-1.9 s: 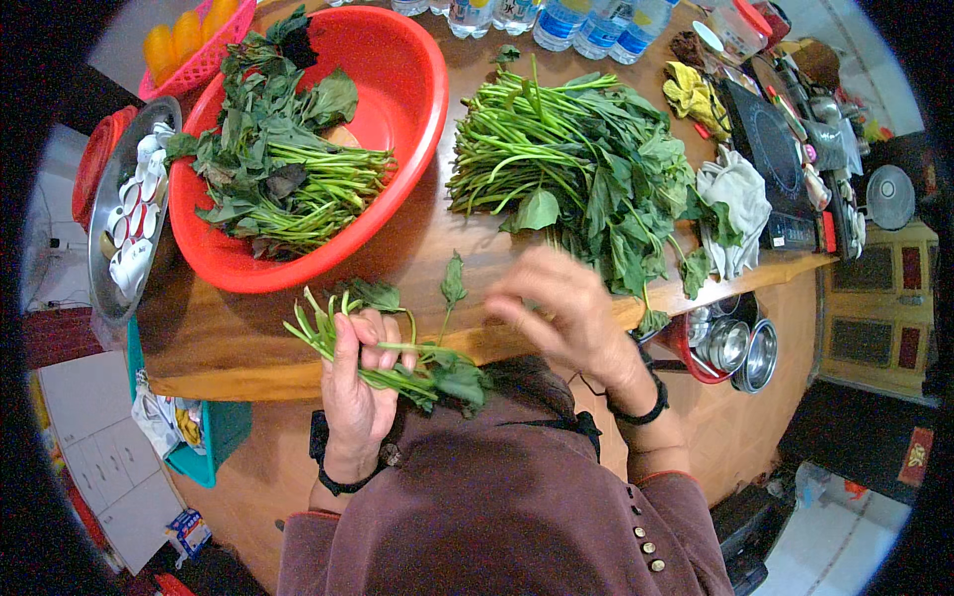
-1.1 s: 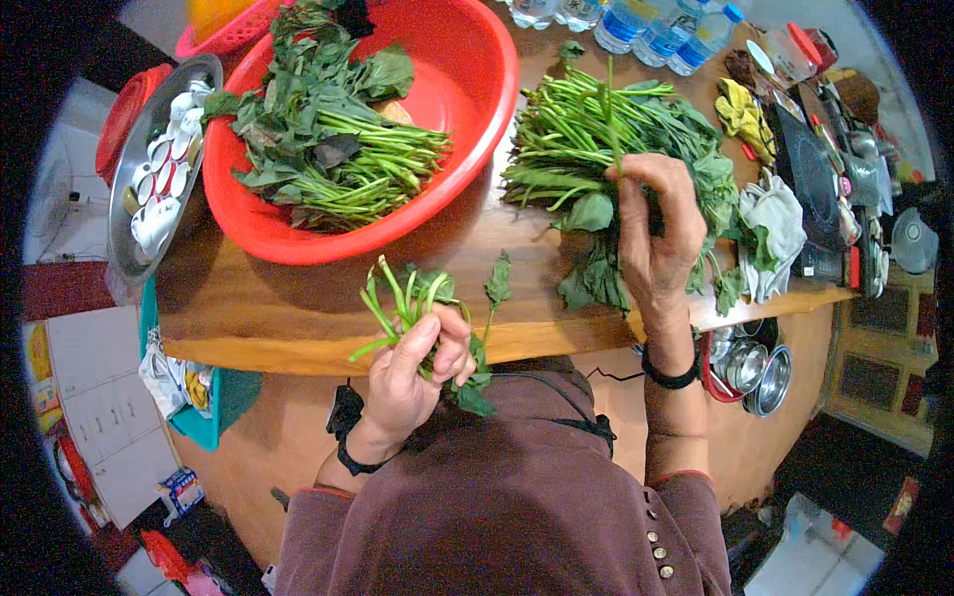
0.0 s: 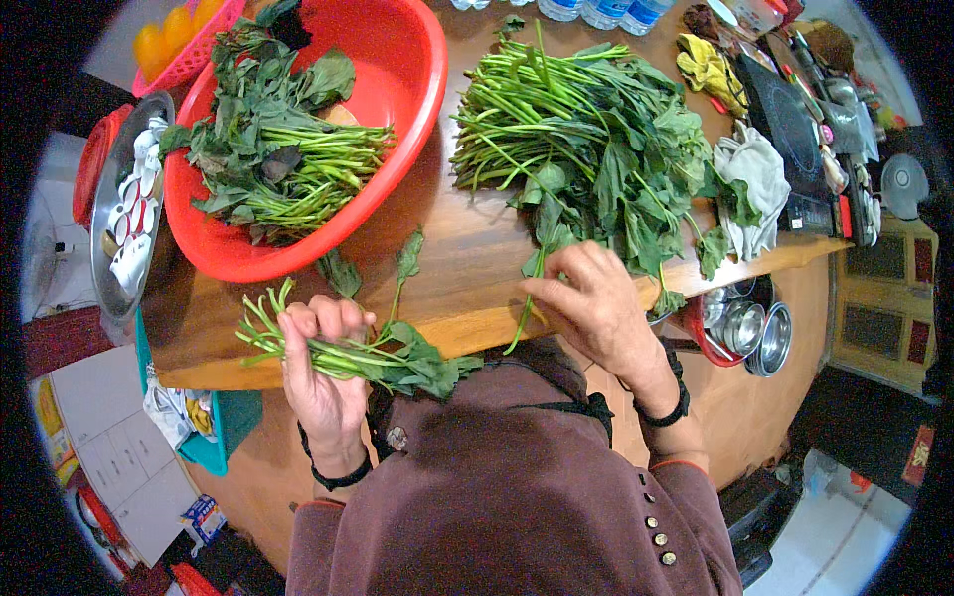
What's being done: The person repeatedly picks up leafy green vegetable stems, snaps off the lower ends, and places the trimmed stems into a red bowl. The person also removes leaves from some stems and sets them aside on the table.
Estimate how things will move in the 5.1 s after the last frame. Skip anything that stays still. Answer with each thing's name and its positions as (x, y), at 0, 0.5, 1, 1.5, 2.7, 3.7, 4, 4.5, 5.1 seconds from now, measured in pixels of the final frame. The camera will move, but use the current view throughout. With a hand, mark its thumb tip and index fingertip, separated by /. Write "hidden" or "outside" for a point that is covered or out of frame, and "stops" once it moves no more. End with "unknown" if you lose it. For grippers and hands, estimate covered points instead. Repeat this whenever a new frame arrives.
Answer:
bunch of leafy green stems: (346, 355) (338, 343) (392, 336) (377, 341) (390, 326) (370, 333) (381, 330) (388, 332) (371, 333)
leafy green stem: (537, 283) (529, 297) (500, 300) (467, 318) hidden hidden hidden hidden hidden
left hand: (279, 315)/(311, 333) (307, 314)/(346, 331) (440, 338)/(448, 288) (371, 315)/(419, 331) (425, 313)/(456, 295) (365, 297)/(396, 323) (389, 298)/(423, 299) (378, 298)/(413, 317) (350, 297)/(384, 312)
right hand: (548, 309)/(531, 285) (550, 312)/(534, 292) (504, 313)/(497, 297) (494, 316)/(488, 296) (466, 363)/(452, 330) (534, 145)/(543, 130) (533, 216)/(543, 208) (472, 328)/(475, 315) (558, 154)/(554, 130)

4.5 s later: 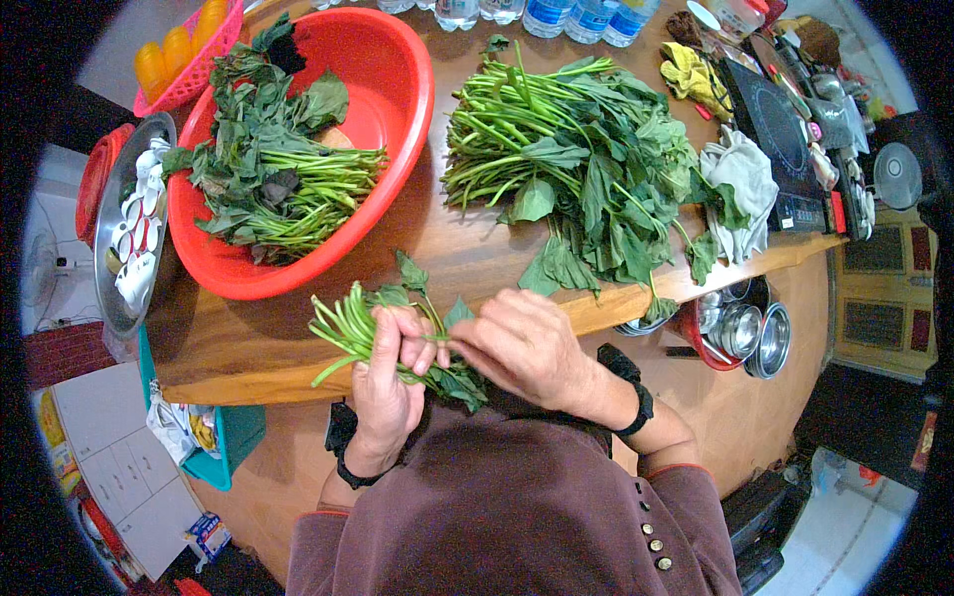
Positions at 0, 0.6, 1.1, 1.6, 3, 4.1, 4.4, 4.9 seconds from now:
bunch of leafy green stems: (385, 346) (369, 346) (386, 339) (383, 345) (378, 346) (361, 342) (398, 340) (375, 347)
leafy green stem: hidden (542, 157) (502, 284) (442, 347) hidden hidden hidden hidden
long leafy green stem: hidden hidden hidden hidden (454, 328) (493, 375) stops
leafy green stem: hidden hidden hidden hidden hidden (571, 206) (465, 331) hidden
left hand: (375, 313)/(409, 331) (348, 312)/(381, 327) (416, 325)/(429, 291) (395, 323)/(437, 335) (359, 308)/(395, 334) (358, 312)/(397, 299) (417, 321)/(468, 298) (356, 315)/(398, 340)
right hand: (466, 340)/(468, 328) (543, 169)/(539, 146) (502, 289)/(503, 279) (466, 365)/(453, 338) (493, 331)/(479, 313) (563, 225)/(574, 221) (479, 341)/(488, 330) (514, 269)/(527, 261)

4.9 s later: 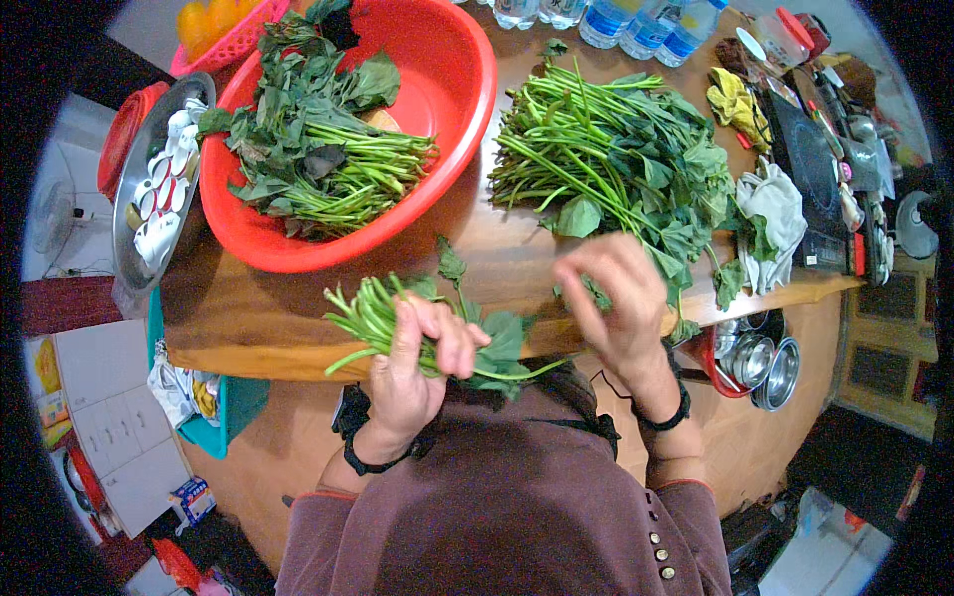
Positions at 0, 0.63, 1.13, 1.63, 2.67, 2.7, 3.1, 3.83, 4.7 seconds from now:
bunch of leafy green stems: (408, 337) (403, 329) (412, 323) (411, 328) (428, 329) (428, 330) (391, 334) (379, 337) (427, 328)
leafy green stem: hidden (605, 197) (512, 323) (489, 347) hidden hidden hidden hidden hidden
leafy green stem: hidden hidden (556, 218) (556, 218) (499, 333) (500, 335) (503, 340) (515, 346) hidden
leafy green stem: hidden hidden hidden hidden hidden hidden hidden (595, 178) (494, 318)
left hand: (393, 302)/(432, 332) (421, 306)/(445, 302) (430, 299)/(469, 282) (415, 290)/(440, 328) (436, 295)/(480, 272) (438, 297)/(483, 280) (340, 297)/(382, 305) (354, 301)/(388, 300) (413, 286)/(448, 302)
right hand: (555, 274)/(569, 268) (611, 204)/(619, 196) (528, 340)/(541, 331) (506, 356)/(518, 346) (515, 352)/(515, 332) (513, 355)/(513, 335) (543, 354)/(540, 334) (597, 189)/(605, 176) (522, 342)/(519, 323)

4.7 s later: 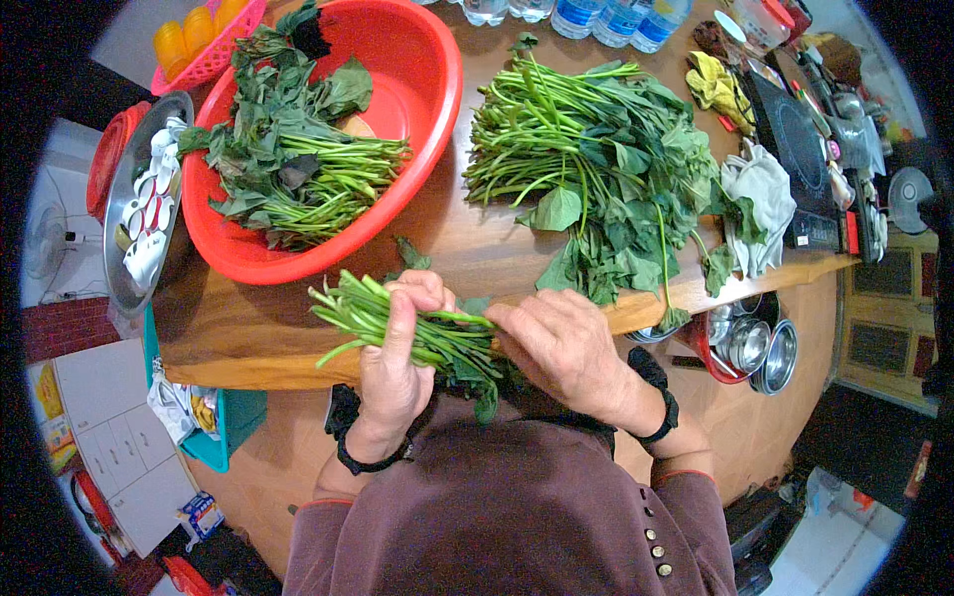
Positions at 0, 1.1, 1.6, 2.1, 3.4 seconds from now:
bunch of leafy green stems: (405, 331) (398, 331) (412, 331) (378, 344) (418, 337)
leafy green stem: hidden (542, 236) (478, 320) (500, 315) hidden
leafy green stem: hidden hidden hidden (572, 138) (484, 311)
left hand: (389, 290)/(426, 304) (423, 323)/(440, 281) (417, 301)/(450, 292) (367, 312)/(386, 304) (419, 309)/(457, 328)
right hand: (505, 340)/(501, 321) (557, 252)/(564, 238) (500, 329)/(506, 318) (578, 155)/(582, 143) (515, 318)/(508, 299)

